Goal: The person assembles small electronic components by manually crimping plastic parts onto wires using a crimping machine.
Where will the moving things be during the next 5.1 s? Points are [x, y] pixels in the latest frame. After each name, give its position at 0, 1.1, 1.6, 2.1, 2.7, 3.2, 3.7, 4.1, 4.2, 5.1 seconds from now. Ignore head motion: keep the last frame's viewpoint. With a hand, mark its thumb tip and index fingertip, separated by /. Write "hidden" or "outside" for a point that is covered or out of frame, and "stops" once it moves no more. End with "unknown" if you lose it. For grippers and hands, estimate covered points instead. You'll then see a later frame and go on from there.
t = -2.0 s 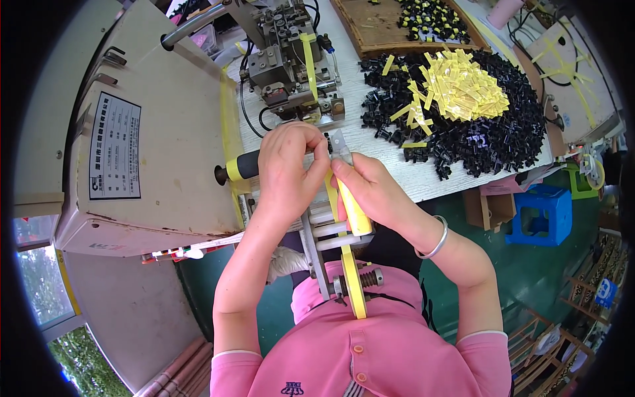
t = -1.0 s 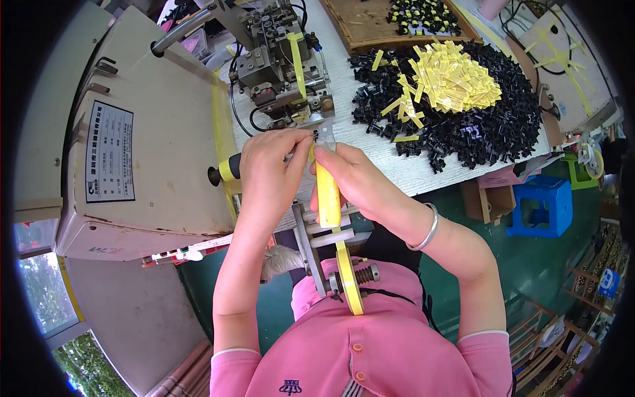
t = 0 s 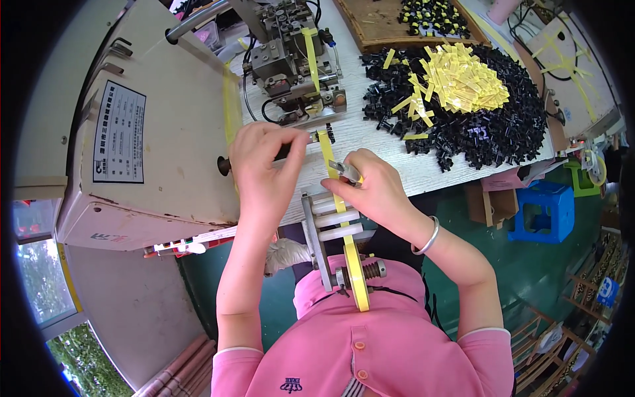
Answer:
yellow utility knife: [349, 174] [421, 140] [397, 122] [390, 134] [384, 159] [380, 155] [357, 151] [360, 154] [358, 153] [374, 146]
short yellow strip: hidden [421, 111] [390, 125] [344, 149] [341, 169] [345, 161] hidden hidden hidden hidden
left hand: [300, 138]/[293, 138] [304, 126]/[305, 117] [356, 132]/[361, 122] [342, 150]/[338, 150] [338, 168]/[333, 166] [298, 139]/[297, 131] [304, 155]/[316, 129] [307, 153]/[317, 129] unknown
right hand: [326, 187]/[350, 175] [436, 138]/[422, 125] [374, 128]/[375, 124] [357, 138]/[358, 136] [354, 170]/[355, 169] [348, 170]/[347, 169] [332, 160]/[329, 159] [333, 159]/[331, 159] [332, 158]/[330, 159] [342, 149]/[339, 147]

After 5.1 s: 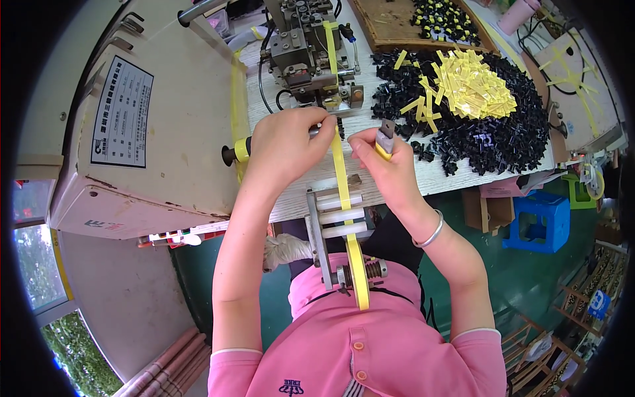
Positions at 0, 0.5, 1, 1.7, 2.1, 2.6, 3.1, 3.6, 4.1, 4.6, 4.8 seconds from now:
yellow utility knife: [384, 144] [379, 132] [377, 134] [380, 157] [364, 180] [360, 184] [365, 162] [362, 151] [379, 147] [402, 140] [393, 150]
left hand: [326, 122]/[324, 127] [332, 133]/[330, 125] [332, 134]/[330, 126] [334, 143]/[333, 136] [334, 137]/[330, 135] [319, 132]/[311, 136] [302, 136]/[290, 146] [333, 158]/[332, 123] [332, 138]/[330, 120] [331, 135]/[328, 126] [318, 141]/[313, 125]
right hand: [352, 145]/[349, 143] [354, 131]/[354, 133] [356, 132]/[358, 135] [367, 156]/[367, 158] [353, 157]/[351, 180] [350, 158]/[343, 180] [340, 178]/[358, 174] [378, 157]/[379, 153] [391, 150]/[394, 147] [379, 143]/[390, 142] [367, 153]/[367, 125]

